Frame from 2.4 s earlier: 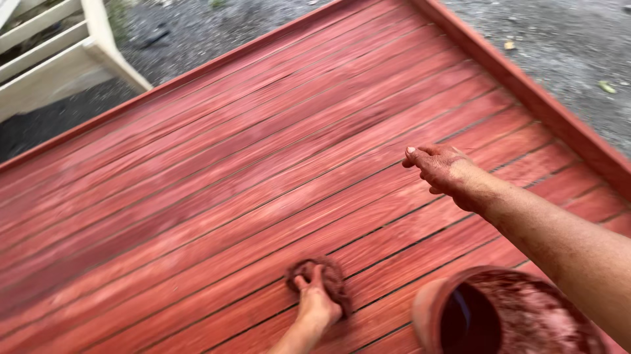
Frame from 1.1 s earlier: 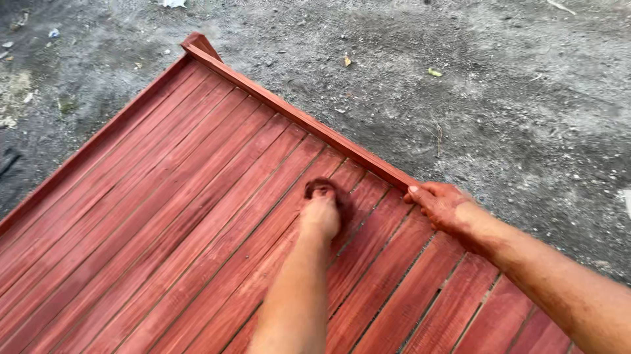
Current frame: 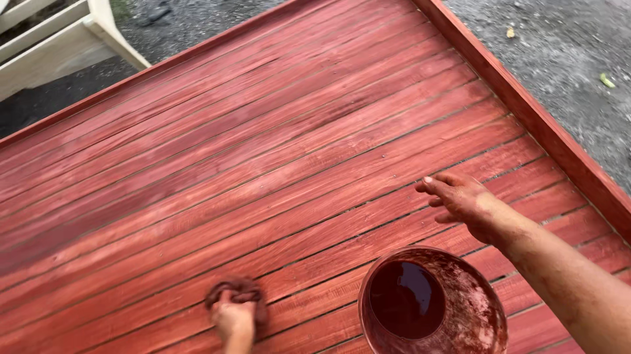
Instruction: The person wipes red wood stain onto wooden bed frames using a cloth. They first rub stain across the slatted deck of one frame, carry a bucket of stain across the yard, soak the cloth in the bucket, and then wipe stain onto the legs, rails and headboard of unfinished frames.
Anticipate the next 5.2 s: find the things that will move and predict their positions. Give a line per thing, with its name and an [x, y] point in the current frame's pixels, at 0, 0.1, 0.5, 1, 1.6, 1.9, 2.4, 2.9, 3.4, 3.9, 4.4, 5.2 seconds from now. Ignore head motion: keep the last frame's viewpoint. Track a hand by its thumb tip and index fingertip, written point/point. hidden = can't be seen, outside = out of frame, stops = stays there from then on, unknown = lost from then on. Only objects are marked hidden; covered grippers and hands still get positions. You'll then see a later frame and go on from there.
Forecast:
red-stained cloth: [238, 298] [267, 291] [338, 268] [259, 297] [323, 265] [470, 232] [398, 263] [208, 323] [158, 327] [370, 228] [475, 153] [348, 200]
red plastic stain bucket: [432, 305] [432, 305] [432, 305] [436, 297] [538, 243] [612, 235] [614, 229] [615, 229] stops
left hand: [238, 292]/[227, 285] [249, 280]/[242, 278] [335, 293]/[340, 276] [284, 305]/[252, 285] [319, 257]/[309, 257] [486, 258]/[485, 221] [407, 302]/[415, 267] [221, 350]/[216, 311] [139, 329]/[137, 319] [388, 238]/[380, 218] [480, 159]/[475, 135] [359, 220]/[365, 203]
right hand: [428, 182]/[422, 187] [434, 181]/[427, 186] [436, 189]/[429, 195] [430, 246]/[415, 225] [556, 199]/[534, 183] outside/[612, 173] [613, 159]/[599, 135] [388, 206]/[376, 180] [367, 217]/[358, 198] [478, 175]/[457, 151] outside/[624, 109] [349, 217]/[339, 179]

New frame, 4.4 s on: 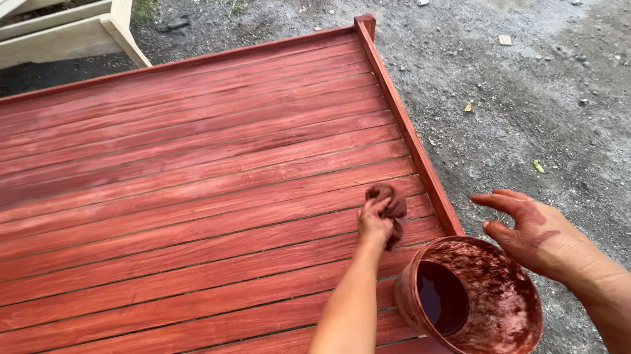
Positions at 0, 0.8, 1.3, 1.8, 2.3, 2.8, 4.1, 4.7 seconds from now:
red-stained cloth: [387, 207] [276, 226] [56, 301] outside [186, 297] [332, 268] hidden hidden
left hand: [390, 214]/[390, 192] [280, 246]/[290, 231] [58, 331]/[67, 297] outside [198, 306]/[199, 283] [334, 260]/[330, 240] [444, 263]/[438, 263] [414, 299]/[381, 283]
right hand: [479, 224]/[474, 196] [240, 237]/[245, 202] [109, 267]/[122, 237] [120, 286]/[136, 259] [218, 282]/[231, 255] [427, 253]/[428, 221] outside [548, 296]/[511, 262]

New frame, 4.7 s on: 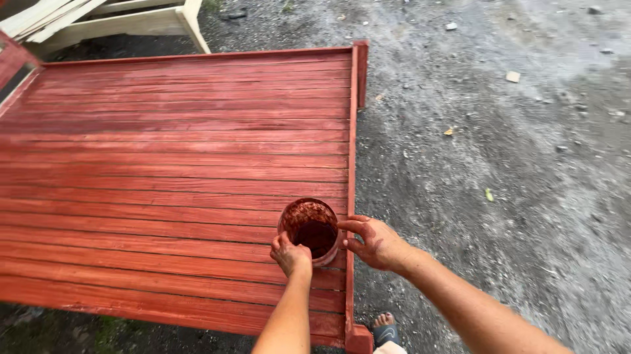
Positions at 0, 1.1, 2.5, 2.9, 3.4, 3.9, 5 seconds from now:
red plastic stain bucket: [310, 232] [306, 219] [376, 6] outside outside outside [49, 12]
left hand: [301, 241]/[283, 226] [283, 232]/[275, 233] [351, 11]/[347, 15] outside outside outside [34, 17]/[34, 21]
right hand: [347, 243]/[340, 223] [327, 204]/[324, 189] outside outside outside outside outside

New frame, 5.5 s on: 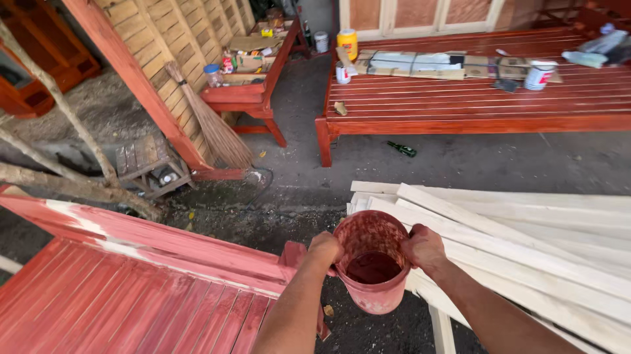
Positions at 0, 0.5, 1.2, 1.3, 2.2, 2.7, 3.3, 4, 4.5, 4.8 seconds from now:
red plastic stain bucket: [373, 260] [322, 209] [242, 209] [235, 209] [184, 208] [165, 202] [191, 203] [214, 227] [224, 212] [220, 225]
left hand: [338, 254]/[337, 255] [299, 214]/[297, 216] [226, 225]/[224, 228] [219, 228]/[218, 231] [209, 211]/[179, 203] [187, 208]/[180, 213] [201, 207]/[184, 223] [208, 216]/[207, 237] [210, 227]/[211, 238] [217, 225]/[214, 234]
right hand: [405, 242]/[406, 244] [344, 193]/[346, 194] [254, 188]/[252, 188] [246, 188]/[243, 188] [175, 189]/[170, 189] [149, 192]/[143, 192] [167, 202]/[160, 204] [188, 227]/[182, 231] [197, 217]/[190, 221] [195, 225]/[190, 229]

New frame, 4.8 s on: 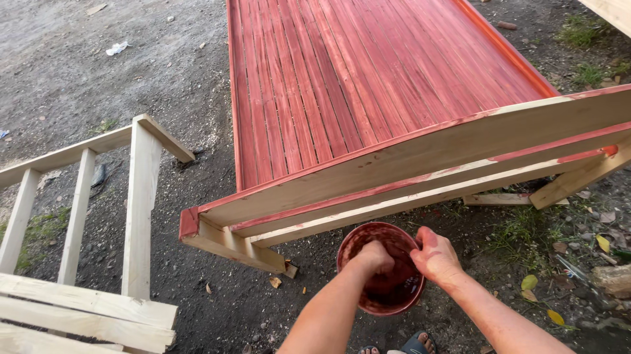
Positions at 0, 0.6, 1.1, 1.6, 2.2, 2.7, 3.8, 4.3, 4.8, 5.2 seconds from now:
red-stained cloth: [386, 276] [378, 263] [381, 271] [351, 283] [344, 275] [349, 264] [358, 225] [358, 234] stops
red plastic stain bucket: [381, 268] [385, 257] [382, 264] [359, 274] [351, 267] [352, 261] [358, 264] stops
left hand: [394, 271]/[395, 263] [387, 248]/[380, 236] [380, 249]/[376, 242] [352, 271]/[353, 265] [341, 256]/[338, 257] [354, 255]/[350, 252] [361, 227]/[354, 216] [359, 238]/[357, 221] [360, 223]/[359, 209] [360, 218]/[357, 213]
right hand: [415, 249]/[418, 242] [416, 249]/[422, 243] [407, 258]/[411, 253] [382, 271]/[389, 265] [375, 264]/[380, 259] [368, 249]/[368, 244] [350, 239]/[349, 223] [351, 219]/[350, 215] [361, 217]/[355, 208] [356, 237]/[360, 216]

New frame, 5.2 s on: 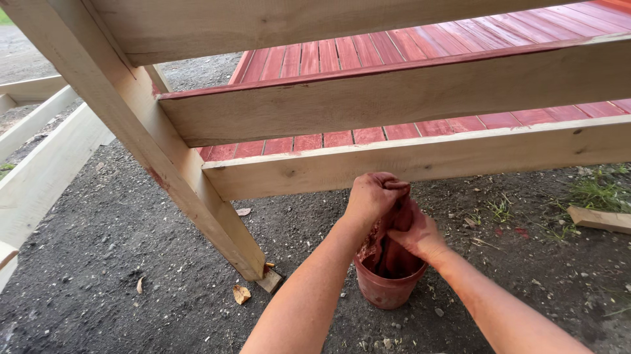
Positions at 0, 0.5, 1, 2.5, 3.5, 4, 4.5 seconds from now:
red-stained cloth: [397, 224] [391, 228] [396, 233] [400, 195] [397, 262] [390, 261] [398, 243]
left hand: [403, 189]/[398, 184] [374, 183]/[382, 168] [370, 221]/[381, 200] [395, 225]/[387, 216] [396, 238]/[419, 206] [384, 236]/[384, 229] [385, 251]/[383, 241]
right hand: [390, 231]/[399, 200] [419, 220]/[408, 201] [416, 232]/[423, 208] [418, 178]/[417, 167] [377, 228]/[377, 212] [380, 260]/[377, 239] [382, 251]/[381, 234]

